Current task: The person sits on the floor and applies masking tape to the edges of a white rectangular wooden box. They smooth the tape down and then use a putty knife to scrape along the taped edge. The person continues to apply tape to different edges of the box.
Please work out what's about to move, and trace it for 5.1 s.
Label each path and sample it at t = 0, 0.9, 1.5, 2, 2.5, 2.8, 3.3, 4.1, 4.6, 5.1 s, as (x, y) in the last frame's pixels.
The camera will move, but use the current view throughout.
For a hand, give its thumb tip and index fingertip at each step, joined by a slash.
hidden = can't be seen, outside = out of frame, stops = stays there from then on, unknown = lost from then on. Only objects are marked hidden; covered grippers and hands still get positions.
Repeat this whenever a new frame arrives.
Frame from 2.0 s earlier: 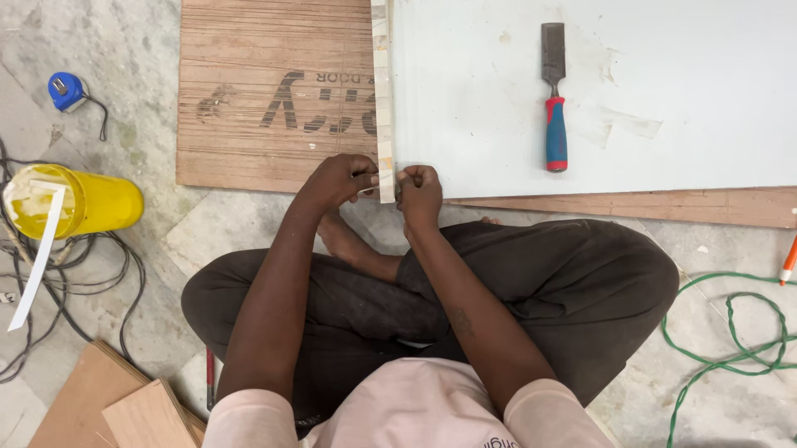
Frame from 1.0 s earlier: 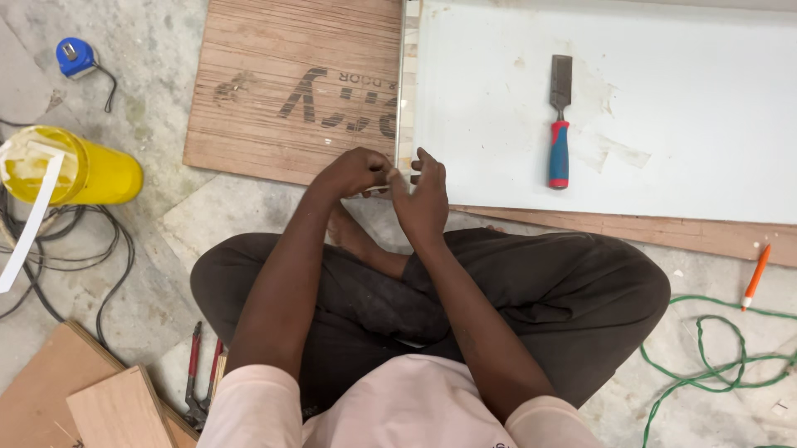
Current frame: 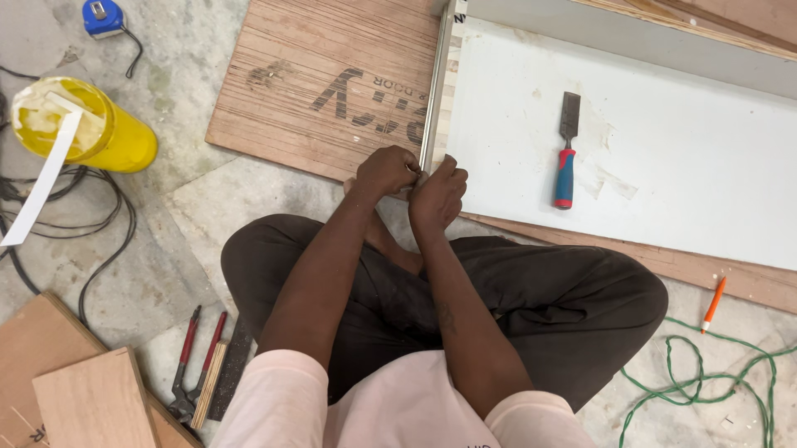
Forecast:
masking tape roll: (408, 178) (361, 117) (409, 158) (409, 159) (422, 170) (426, 175) (424, 178) (419, 163) stops
left hand: (415, 179)/(417, 174) (379, 127)/(356, 98) (420, 164)/(400, 138) (421, 169)/(412, 141) (435, 185)/(426, 150) (438, 189)/(432, 155) (436, 190)/(430, 157) (437, 181)/(424, 146) stops
right hand: (421, 177)/(448, 161) (409, 182)/(464, 151) (455, 193)/(454, 172) (455, 200)/(448, 185) (459, 194)/(451, 181) (459, 197)/(452, 182) (457, 198)/(451, 181) (459, 194)/(457, 178) (457, 197)/(452, 179) (456, 194)/(449, 179)

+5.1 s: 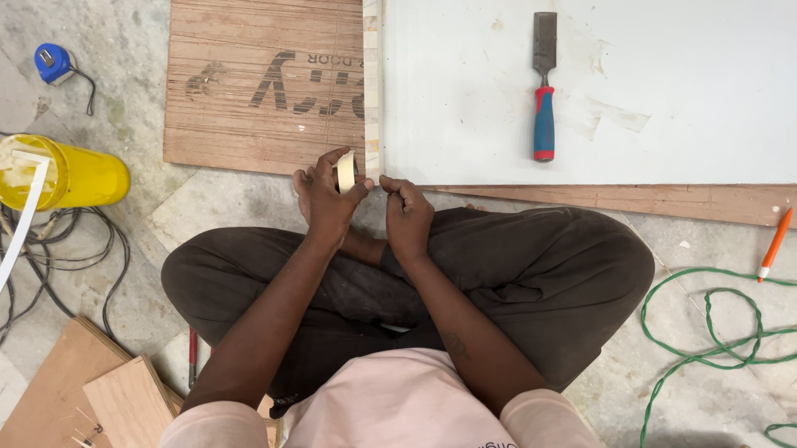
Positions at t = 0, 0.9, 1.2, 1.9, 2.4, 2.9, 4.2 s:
masking tape roll: (346, 172) (334, 199) (366, 234) (365, 236) (379, 233) (393, 208) (393, 204)
left hand: (373, 185)/(348, 151) (337, 198)/(313, 170) (346, 237)/(340, 214) (335, 224)/(338, 228) (352, 233)/(343, 225) (343, 203)/(346, 208) (334, 200)/(344, 202)
right hand: (395, 193)/(382, 181) (371, 214)/(389, 181) (373, 253)/(389, 205) (351, 246)/(356, 211) (363, 248)/(361, 214) (368, 212)/(377, 202) (370, 207)/(382, 208)

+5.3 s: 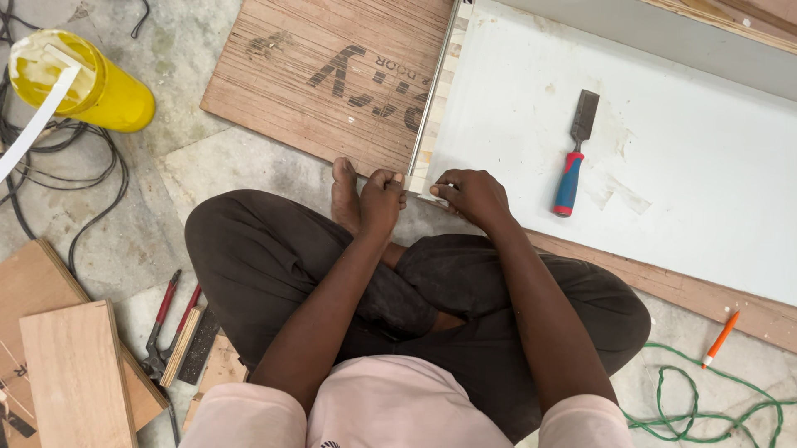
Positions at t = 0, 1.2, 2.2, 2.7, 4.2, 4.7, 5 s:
masking tape roll: (451, 198) hidden (451, 201) (458, 200) (494, 162) (456, 182) (458, 180)
left hand: (402, 175)/(405, 184) (407, 181)/(401, 181) (432, 183)/(415, 168) (433, 187)/(417, 177) (433, 191)/(412, 173) (426, 196)/(411, 170) (407, 191)/(399, 166)
right hand: (433, 190)/(439, 195) (423, 185)/(434, 193) (432, 184)/(432, 188) (437, 188)/(431, 191) (492, 143)/(501, 135) (450, 173)/(458, 157) (454, 173)/(460, 147)

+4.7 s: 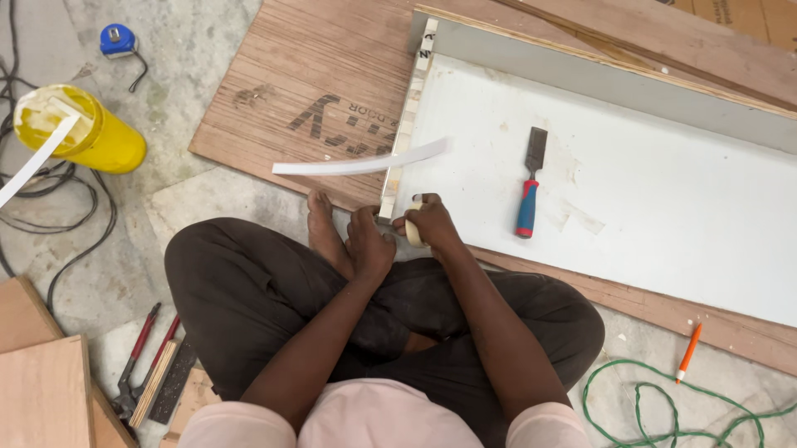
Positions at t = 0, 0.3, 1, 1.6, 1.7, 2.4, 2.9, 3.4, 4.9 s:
masking tape roll: (415, 221) (415, 219) (432, 203) (639, 290) (611, 330) (574, 344) hidden hidden hidden
white edge-banding strip with black print on one side: (361, 165) (361, 165) (339, 166) (195, 217) (187, 220) (138, 262) stops
chisel with blue and red handle: (530, 182) (530, 182) (530, 182) (530, 182) (530, 182) (530, 182) (530, 182) (512, 195) (450, 165)
left hand: (388, 235)/(373, 211) (370, 230)/(362, 208) (357, 175)/(358, 164) (185, 220)/(187, 217) (200, 208)/(201, 205) (237, 193)/(230, 179) (323, 172)/(297, 132) (409, 186)/(380, 156) (369, 25)/(389, 22)
right hand: (408, 213)/(415, 200) (411, 212)/(417, 190) (420, 206)/(433, 186) (638, 293)/(647, 283) (601, 331)/(616, 322) (547, 333)/(581, 330) (568, 303)/(586, 298) (505, 215)/(540, 186) (467, 185)/(499, 171)

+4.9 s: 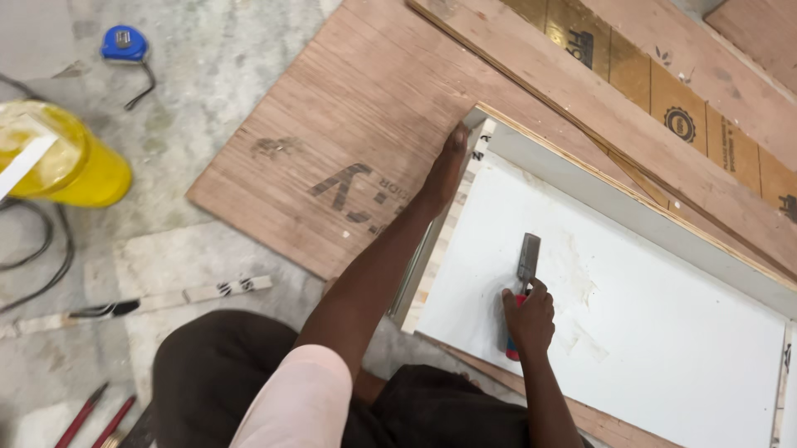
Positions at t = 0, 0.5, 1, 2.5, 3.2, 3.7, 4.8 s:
chisel with blue and red handle: (522, 296) (523, 287) (526, 294) (534, 310) stops
left hand: (457, 134)/(460, 122) (457, 123)/(462, 121) (442, 152)/(441, 139) (447, 224)/(439, 209) (449, 270)/(431, 244) (436, 262)/(422, 243) (417, 299)/(414, 288)
right hand: (505, 292)/(533, 283) (495, 288)/(526, 274) (497, 273)/(522, 253) (454, 263)/(463, 234) (448, 291)/(449, 262) (446, 288)/(451, 264) (434, 322)/(436, 299)

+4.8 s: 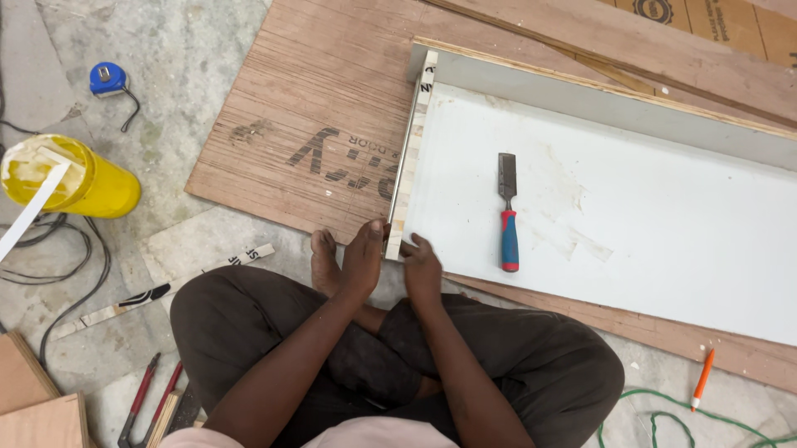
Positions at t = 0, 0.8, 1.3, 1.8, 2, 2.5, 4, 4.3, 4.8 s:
left hand: (377, 226)/(384, 222) (385, 194)/(385, 181) (394, 200)/(385, 166) (398, 203)/(384, 168) (397, 202)/(382, 167) (404, 205)/(392, 175) (398, 186)/(389, 171) (387, 134)/(383, 120) (386, 66)/(400, 65)
right hand: (415, 254)/(417, 235) (412, 185)/(423, 171) (422, 188)/(425, 156) (430, 189)/(416, 154) (423, 192)/(404, 163) (433, 163)/(420, 130) (455, 93)/(443, 63) (456, 119)/(462, 101) (432, 77)/(439, 68)

